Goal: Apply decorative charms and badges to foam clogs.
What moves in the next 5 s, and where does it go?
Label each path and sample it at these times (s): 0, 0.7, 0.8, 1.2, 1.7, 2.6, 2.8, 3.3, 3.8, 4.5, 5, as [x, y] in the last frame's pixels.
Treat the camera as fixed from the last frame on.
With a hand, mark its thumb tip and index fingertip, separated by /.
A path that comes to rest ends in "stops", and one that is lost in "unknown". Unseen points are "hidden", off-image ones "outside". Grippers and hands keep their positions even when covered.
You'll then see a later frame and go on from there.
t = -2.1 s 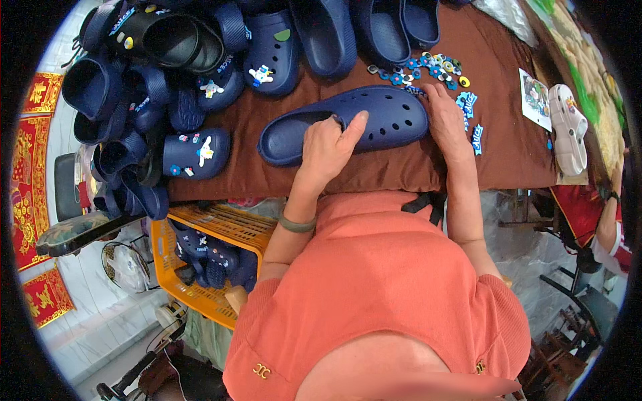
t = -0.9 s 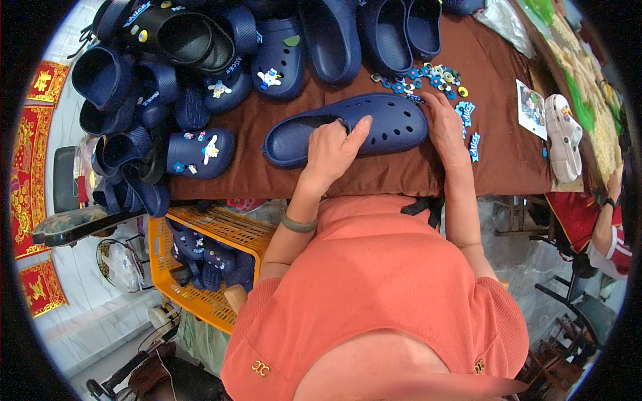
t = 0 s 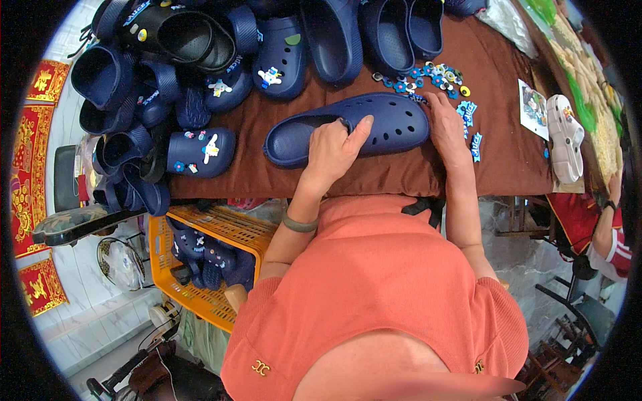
blue ALICE banner charm: hidden [415, 100] [417, 99] [410, 108] [411, 111] [408, 108] [406, 108] [405, 114] [406, 106] [398, 103] [402, 115]
left hand: [370, 120]/[347, 143] [368, 120]/[343, 145] [365, 115]/[343, 144] [363, 108]/[346, 143] [366, 111]/[345, 142] [368, 117]/[347, 148] [368, 117]/[347, 148] [368, 118]/[348, 148] [368, 117]/[347, 147] [368, 115]/[349, 144] [365, 125]/[344, 152]
right hand: [425, 105]/[426, 96] [429, 109]/[426, 96] [428, 103]/[427, 93] [425, 116]/[424, 105] [423, 117]/[422, 105] [417, 110]/[419, 103] [418, 118]/[417, 108] [415, 140]/[414, 126] [414, 113]/[412, 105] [416, 127]/[411, 115] [448, 101]/[441, 92]

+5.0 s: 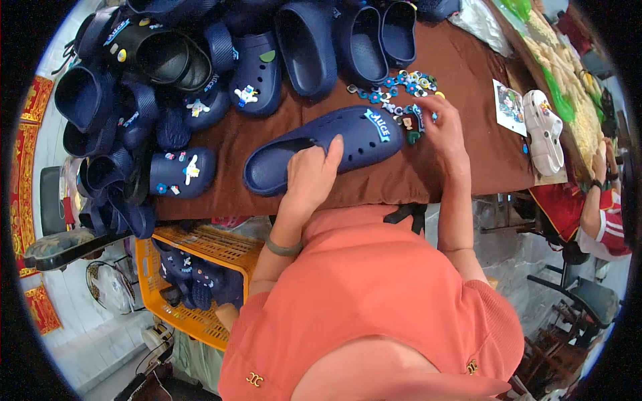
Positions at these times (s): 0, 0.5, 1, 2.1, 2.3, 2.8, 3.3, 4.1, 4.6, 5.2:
blue ALICE banner charm: [378, 125] [377, 124] [377, 123] [374, 117] [374, 118] [374, 119] [377, 119] [374, 114] [371, 109] [370, 109]
white heart charm: [398, 110] [398, 119] hidden [370, 135] [368, 136] [369, 138] [372, 138] hidden hidden hidden
small pale yellow charm: [407, 122] [407, 122] [407, 122] [407, 122] [407, 122] [407, 122] [411, 120] [353, 155] stops
right hand: [423, 108]/[416, 99] [399, 113]/[399, 106] [396, 121]/[400, 109] [387, 157]/[368, 136] [383, 169]/[369, 136] [424, 112]/[426, 106] [408, 124]/[413, 115] [355, 156]/[358, 146] [352, 153]/[364, 142] [350, 150]/[355, 133]

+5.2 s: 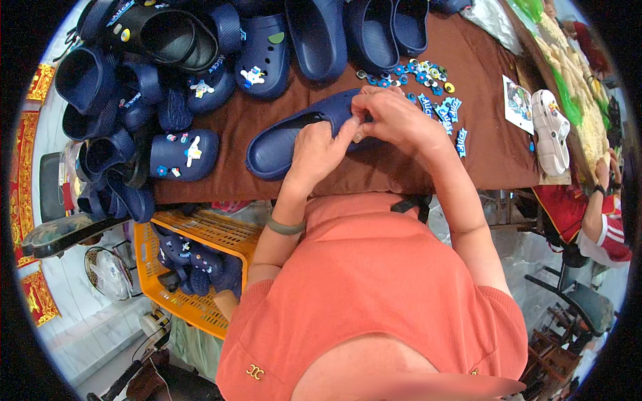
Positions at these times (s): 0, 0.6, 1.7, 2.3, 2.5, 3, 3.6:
navy foam clog: [327, 132] [328, 132] [336, 136] [341, 137] [336, 143] [322, 143] [325, 141]
blue ALICE banner charm: [380, 95] [379, 95] [395, 126] [398, 131] [405, 145] hidden hidden
white heart charm: hidden hidden [384, 148] [388, 153] [392, 165] hidden hidden
small pale yellow charm: [358, 136] [360, 141] [362, 164] [366, 169] [370, 183] hidden hidden
green heart charm: [424, 126] [424, 126] [424, 126] [422, 126] [402, 127] [337, 136] [326, 145]
left hand: [355, 121]/[334, 141] [361, 131]/[335, 145] [343, 149]/[338, 159] [352, 165]/[353, 156] [361, 199]/[362, 155] [364, 194]/[362, 151] [361, 187]/[360, 150]
right hand: [357, 135]/[363, 119] [361, 138]/[371, 125] [474, 87]/[465, 87] [422, 132]/[419, 121] [434, 113]/[434, 104] [364, 138]/[353, 127] [366, 164]/[358, 151]

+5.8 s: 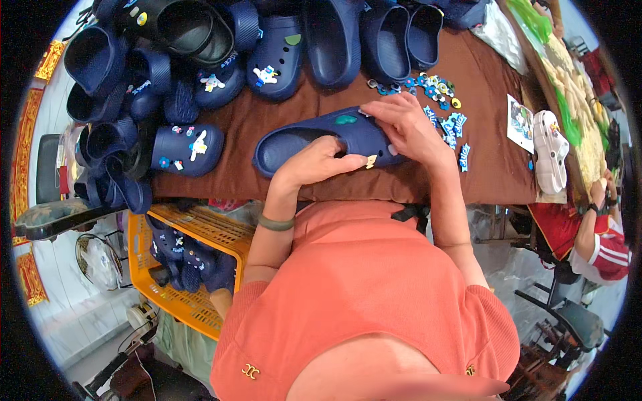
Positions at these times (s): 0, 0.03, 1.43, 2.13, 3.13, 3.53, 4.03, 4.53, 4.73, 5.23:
blue ALICE banner charm: hidden hidden hidden [403, 129] [402, 131] [400, 131] [400, 131] [396, 129] [395, 128] [390, 122]
white heart charm: [392, 149] [392, 149] [392, 149] [392, 148] [392, 150] [393, 149] [390, 150] [386, 147] [384, 147] [379, 142]
small pale yellow charm: [371, 161] [371, 161] [370, 160] [368, 160] [370, 162] [370, 161] [365, 161] [362, 157] [360, 157] [357, 159]
green heart charm: [346, 119] [346, 119] [345, 119] [343, 119] [345, 121] [345, 120] [344, 120] [339, 119] [338, 119] [328, 123]
small white bunny charm: [363, 112] [363, 112] [364, 113] [364, 113] [365, 115] [365, 114] [363, 115] [360, 115] [359, 115] [349, 112]
left hand: [362, 162]/[366, 151] [362, 162]/[366, 151] [364, 163]/[359, 157] [362, 164]/[355, 162] [363, 170]/[365, 156] [364, 168]/[363, 158] [361, 162]/[350, 160] [341, 158]/[335, 152] [301, 137]/[293, 119] [288, 138]/[287, 131]
right hand: [379, 120]/[367, 110] [378, 122]/[367, 111] [391, 111]/[386, 105] [412, 104]/[411, 102] [399, 115]/[397, 115] [397, 115]/[395, 112] [393, 115]/[394, 113] [391, 113]/[390, 110] [391, 114]/[389, 112] [399, 107]/[393, 104]

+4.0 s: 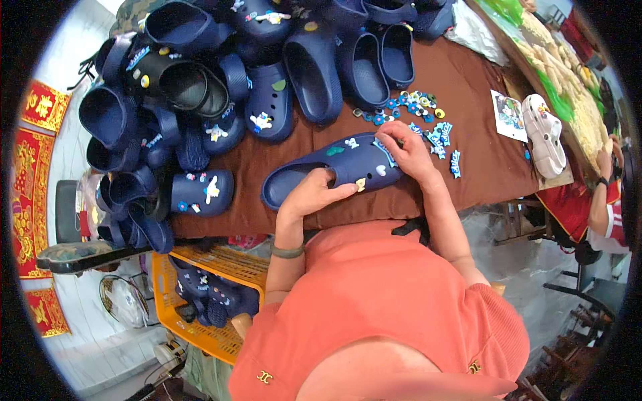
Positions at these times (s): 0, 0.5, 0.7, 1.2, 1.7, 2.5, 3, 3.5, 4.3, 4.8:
navy foam clog: [335, 169] [334, 169] [333, 171] [333, 169] [345, 134] [451, 73] [464, 70] stops
blue ALICE banner charm: [385, 151] [381, 150] [381, 150] [377, 145] [360, 73] [458, 31] [497, 68] stops
white heart charm: [381, 170] [377, 168] [376, 169] [372, 165] [368, 87] hidden hidden hidden hidden hidden
small pale yellow charm: [360, 184] [357, 182] [355, 182] [354, 184] [363, 110] hidden hidden hidden hidden hidden
green heart charm: [335, 150] [330, 150] [330, 151] [322, 155] [327, 97] [441, 36] hidden hidden hidden hidden
small white bunny charm: [351, 143] [347, 143] [347, 144] [339, 142] [382, 102] [448, 45] hidden hidden hidden hidden
navy foam clog with character charms: [186, 25] [186, 25] [186, 25] [186, 25] [186, 25] [186, 25] [186, 25] outside [322, 165] [334, 168]
white cartoon dog charm: hidden hidden hidden hidden hidden hidden hidden hidden [382, 136] [382, 150]
left hand: [355, 187]/[347, 186] [336, 186]/[331, 181] [299, 172]/[290, 156] [290, 174]/[288, 167] [312, 156]/[318, 147] [422, 106]/[416, 100] [313, 21]/[311, 20] [287, 12]/[299, 10] [264, 178]/[280, 160] [325, 130]/[351, 153]
right hand: [380, 137]/[381, 135] [378, 136]/[377, 134] [377, 137]/[377, 135] [384, 129]/[379, 127] [383, 133]/[379, 130] [472, 92]/[470, 81] [441, 80]/[446, 71] [409, 95]/[410, 91] [396, 98]/[391, 97] [367, 123]/[365, 113]

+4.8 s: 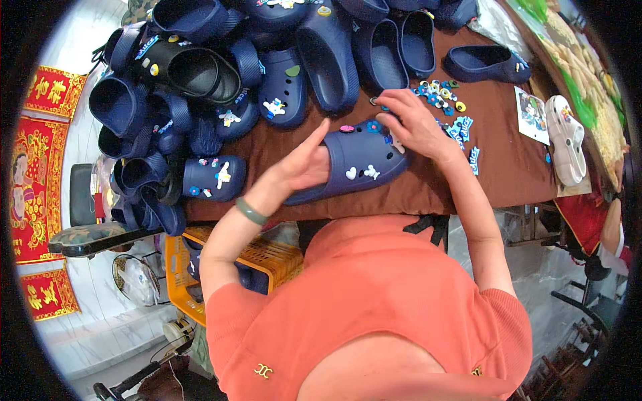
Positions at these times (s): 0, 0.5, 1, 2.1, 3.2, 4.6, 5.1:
navy foam clog with character charms: [346, 160] [357, 159] [357, 153] [353, 153] stops
blue flower charm: [373, 126] [383, 119] [412, 93] hidden hidden hidden hidden
white cartoon dog charm: [397, 143] [404, 134] [409, 125] [405, 119] [407, 116] [436, 109] [436, 109]
pink oval charm: [347, 128] [365, 122] [360, 121] [355, 119] [358, 119] hidden [345, 112]
left hand: [339, 119]/[365, 145] [355, 113]/[367, 121] [349, 112]/[366, 120] [346, 111]/[363, 116] [349, 113]/[367, 117] [343, 108]/[366, 107] [347, 111]/[365, 107]
right hand: [384, 114]/[381, 103] [381, 120]/[392, 117] [416, 90]/[417, 83] [389, 112]/[398, 110] [383, 110]/[402, 113] [347, 111]/[348, 112] [342, 110]/[347, 111]

